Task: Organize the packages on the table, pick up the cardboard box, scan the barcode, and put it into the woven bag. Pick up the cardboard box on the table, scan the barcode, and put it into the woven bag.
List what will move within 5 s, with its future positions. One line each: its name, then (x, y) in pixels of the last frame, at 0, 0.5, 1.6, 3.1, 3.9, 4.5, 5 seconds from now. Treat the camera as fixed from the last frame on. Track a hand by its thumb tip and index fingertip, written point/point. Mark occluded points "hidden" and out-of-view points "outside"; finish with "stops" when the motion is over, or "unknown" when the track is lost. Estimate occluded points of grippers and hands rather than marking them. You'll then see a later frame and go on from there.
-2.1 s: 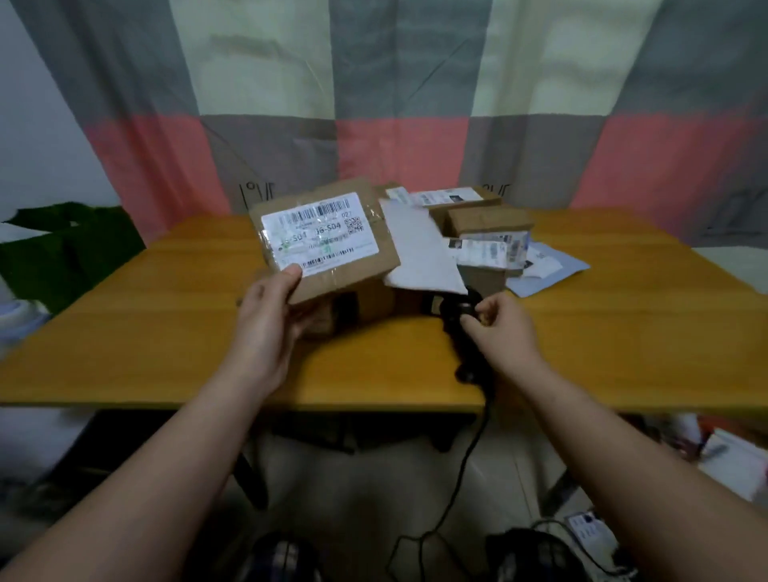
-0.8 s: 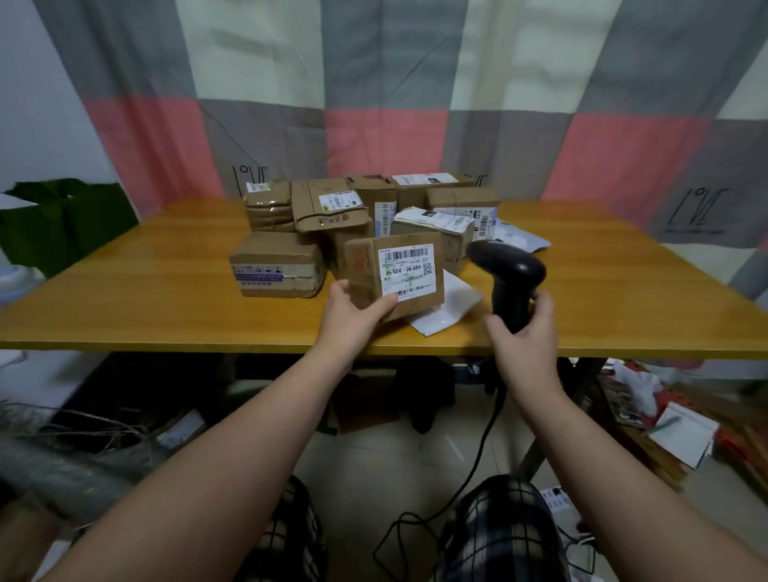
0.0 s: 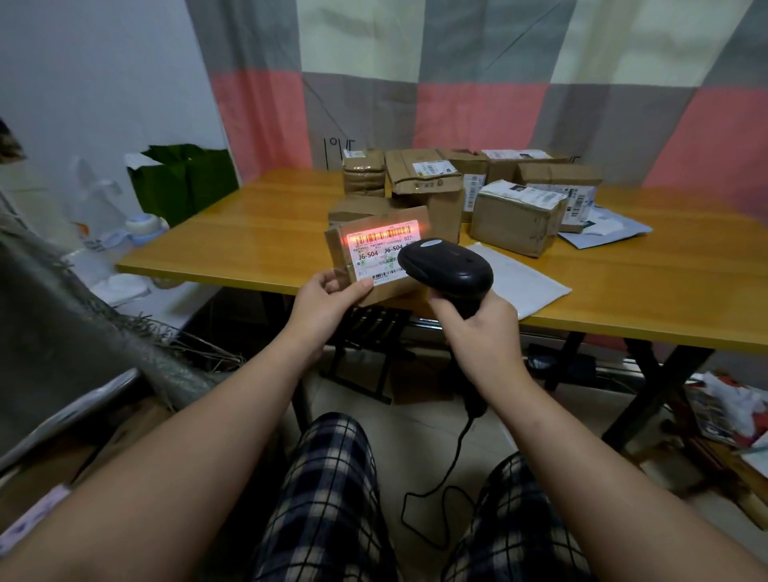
black barcode scanner: (451, 278) (448, 279) (262, 330) (432, 249) (496, 187) (429, 240) (434, 238)
cardboard box with J6-504 label: (382, 252) (368, 253) (161, 344) hidden hidden hidden hidden
flat cardboard box with yellow-marked label: (421, 172) (421, 172) (421, 172) (421, 172) (410, 145) (368, 257) (378, 253)
left hand: (371, 282)/(349, 271) (358, 280)/(335, 270) (158, 387)/(126, 372) (377, 251)/(361, 225) (366, 165)/(364, 153) (319, 231)/(315, 224) (340, 251)/(327, 237)
right hand: (429, 289)/(440, 292) (425, 292)/(434, 301) (242, 355)/(249, 336) (411, 261)/(422, 254) (468, 196)/(479, 187) (410, 249)/(428, 232) (416, 251)/(434, 234)

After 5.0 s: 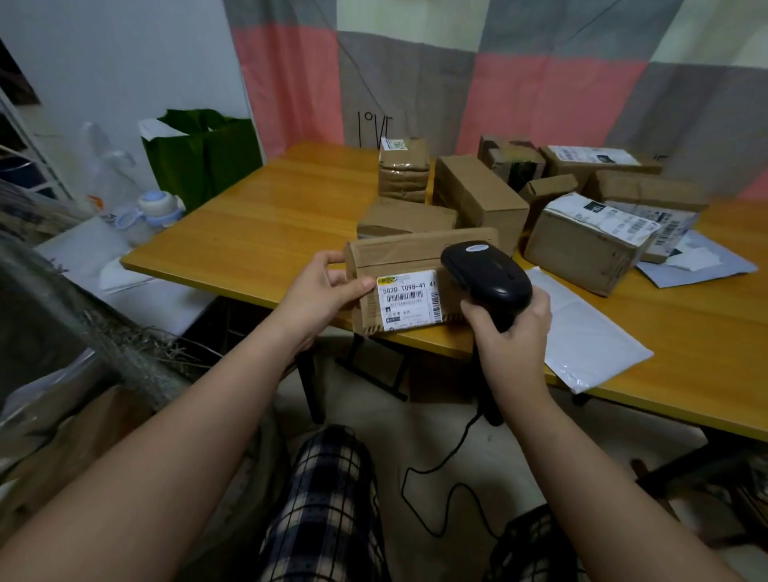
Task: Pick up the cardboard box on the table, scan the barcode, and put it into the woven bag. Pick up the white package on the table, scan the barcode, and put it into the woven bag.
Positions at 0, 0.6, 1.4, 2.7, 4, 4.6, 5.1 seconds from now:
black barcode scanner: (490, 286) (467, 353) (452, 358) (165, 438) (610, 407) (490, 373) (443, 392)
white padded mailer: (584, 334) (584, 334) (584, 334) hidden (502, 320) (372, 360) (362, 362)
flat cardboard box with yellow-marked label: (414, 282) (429, 280) (422, 283) (13, 460) hidden (23, 485) (23, 485)
left hand: (369, 281)/(354, 259) (371, 279)/(372, 263) (359, 287)/(358, 271) (75, 466)/(52, 449) (455, 340)/(459, 326) (316, 312)/(324, 314) (323, 313)/(321, 326)
right hand: (463, 297)/(490, 282) (435, 367)/(443, 377) (422, 381)/(430, 381) (140, 477)/(149, 460) (559, 416)/(561, 411) (439, 390)/(468, 370) (402, 412)/(413, 426)

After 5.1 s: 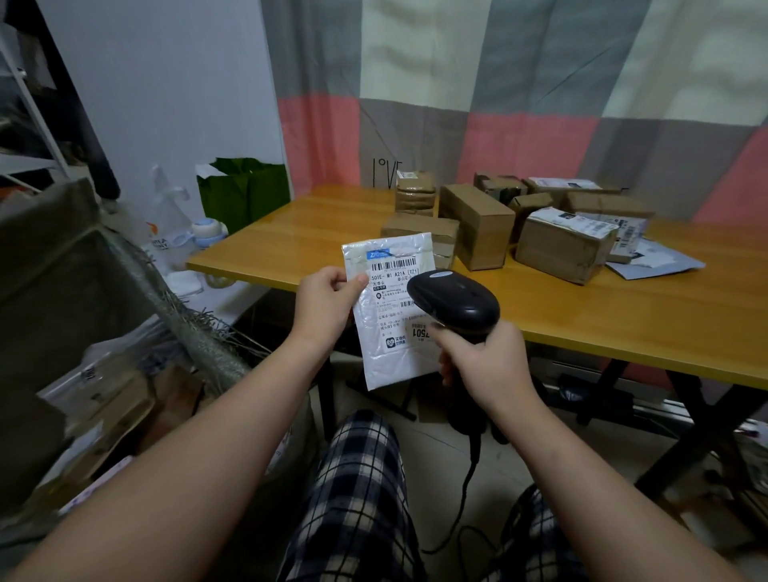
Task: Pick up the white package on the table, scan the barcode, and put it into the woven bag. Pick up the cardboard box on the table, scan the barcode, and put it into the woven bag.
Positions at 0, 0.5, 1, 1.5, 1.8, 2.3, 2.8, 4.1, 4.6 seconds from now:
black barcode scanner: (457, 310) (454, 312) (367, 352) (173, 336) (188, 352) (380, 291) (478, 218) (470, 245) (464, 249)
white padded mailer: (394, 310) (391, 308) (317, 368) (89, 329) (143, 397) (56, 460) stops
cardboard box with purple-printed tape: (422, 233) (422, 233) (422, 233) (422, 233) (422, 233) (422, 233) (422, 249) (398, 268) (401, 261)
left hand: (364, 274)/(363, 284) (361, 274)/(360, 284) (262, 344)/(268, 349) outside (106, 397)/(91, 388) (312, 301)/(300, 291) (397, 215)/(389, 212) (351, 244)/(362, 246) (378, 255)/(365, 235)
right hand: (428, 325)/(436, 339) (425, 325)/(434, 349) (341, 379)/(352, 371) (151, 367)/(164, 357) (168, 381)/(178, 369) (358, 310)/(366, 307) (450, 222)/(465, 213) (446, 247)/(451, 232) (440, 254)/(448, 239)

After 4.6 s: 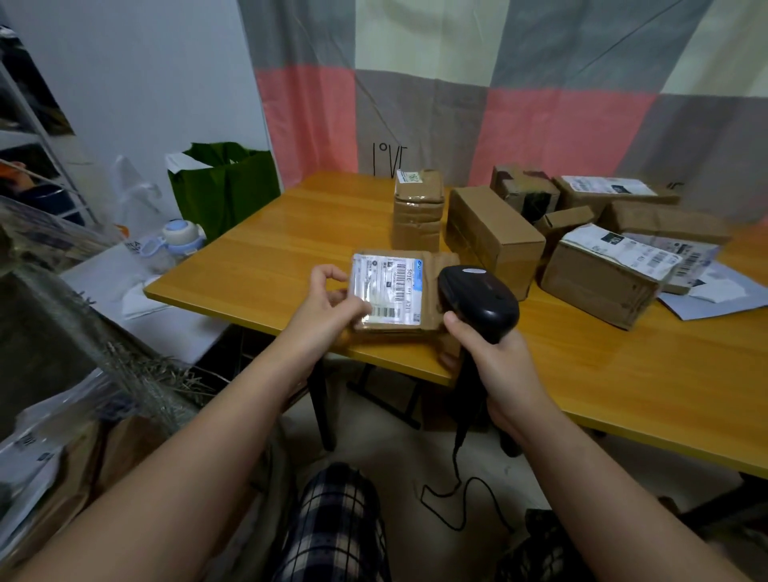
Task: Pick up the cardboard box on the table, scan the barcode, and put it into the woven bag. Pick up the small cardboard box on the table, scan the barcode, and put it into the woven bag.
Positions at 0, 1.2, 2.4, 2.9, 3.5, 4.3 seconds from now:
black barcode scanner: (479, 310) (447, 307) (272, 436) (265, 450) (260, 435) (176, 470)
cardboard box with purple-printed tape: (400, 292) (373, 256) (136, 455) (112, 467) (148, 463) (114, 528)
left hand: (366, 303)/(350, 277) (373, 299)/(341, 278) (114, 538)/(52, 499) (66, 568)/outside (102, 546)/(33, 483) outside/(16, 548)
right hand: (446, 314)/(458, 294) (422, 323)/(428, 335) (237, 482)/(261, 437) (237, 496)/(257, 459) (226, 472)/(259, 433) (147, 555)/(156, 473)

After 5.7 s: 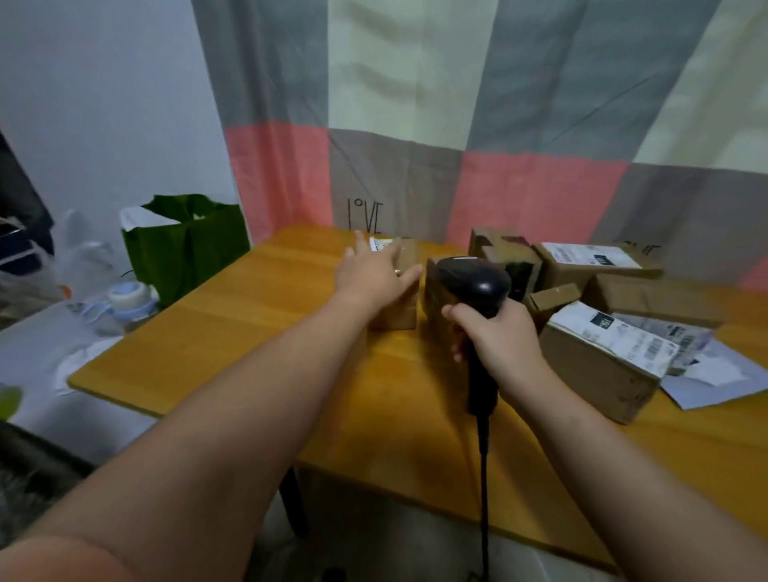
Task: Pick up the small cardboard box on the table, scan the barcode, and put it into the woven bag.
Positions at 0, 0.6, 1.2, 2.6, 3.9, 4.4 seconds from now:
black barcode scanner: (475, 294) (471, 349) (424, 373) (440, 411) outside outside
small tape-wrapped cardboard box: (394, 282) (369, 297) (358, 370) (369, 359) outside outside
left hand: (420, 266)/(394, 240) (363, 333)/(337, 257) (349, 364)/(325, 348) (353, 353)/(344, 322) outside outside
right hand: (445, 308)/(451, 314) (436, 366)/(438, 356) (383, 375)/(385, 369) (401, 435)/(412, 443) outside outside

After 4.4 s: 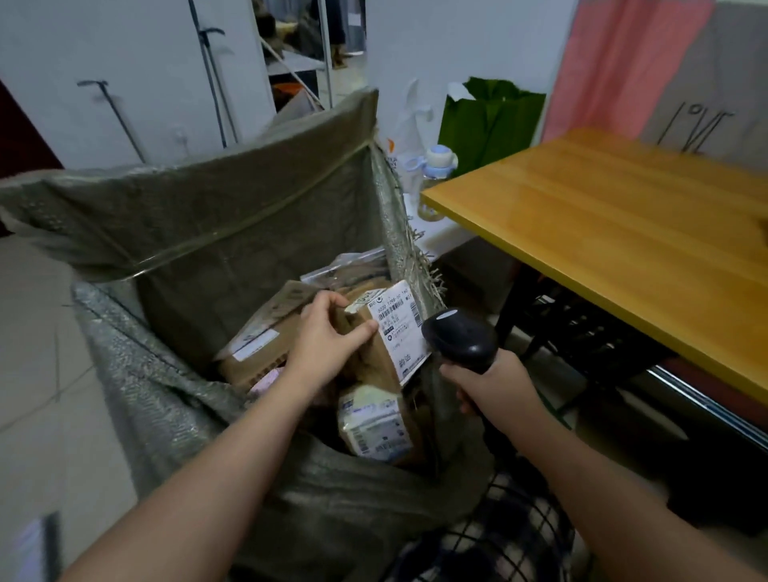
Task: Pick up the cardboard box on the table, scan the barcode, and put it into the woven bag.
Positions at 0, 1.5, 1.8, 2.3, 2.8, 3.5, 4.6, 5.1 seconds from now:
black barcode scanner: (462, 341) outside outside outside outside outside (609, 298) (476, 303)
small tape-wrapped cardboard box: (384, 332) hidden hidden hidden hidden hidden (410, 361) (410, 361)
tall cardboard box with red 4-2-47 writing: hidden outside outside outside outside (751, 205) (483, 247) (360, 276)
left hand: (377, 322)/(350, 309) outside outside (756, 247)/outside (744, 238)/(704, 199) (727, 228)/(701, 207) (493, 283)/(439, 252) (351, 310)/(332, 258)
right hand: (441, 367)/(453, 374) outside outside outside outside outside (573, 327)/(592, 329) (452, 328)/(462, 329)

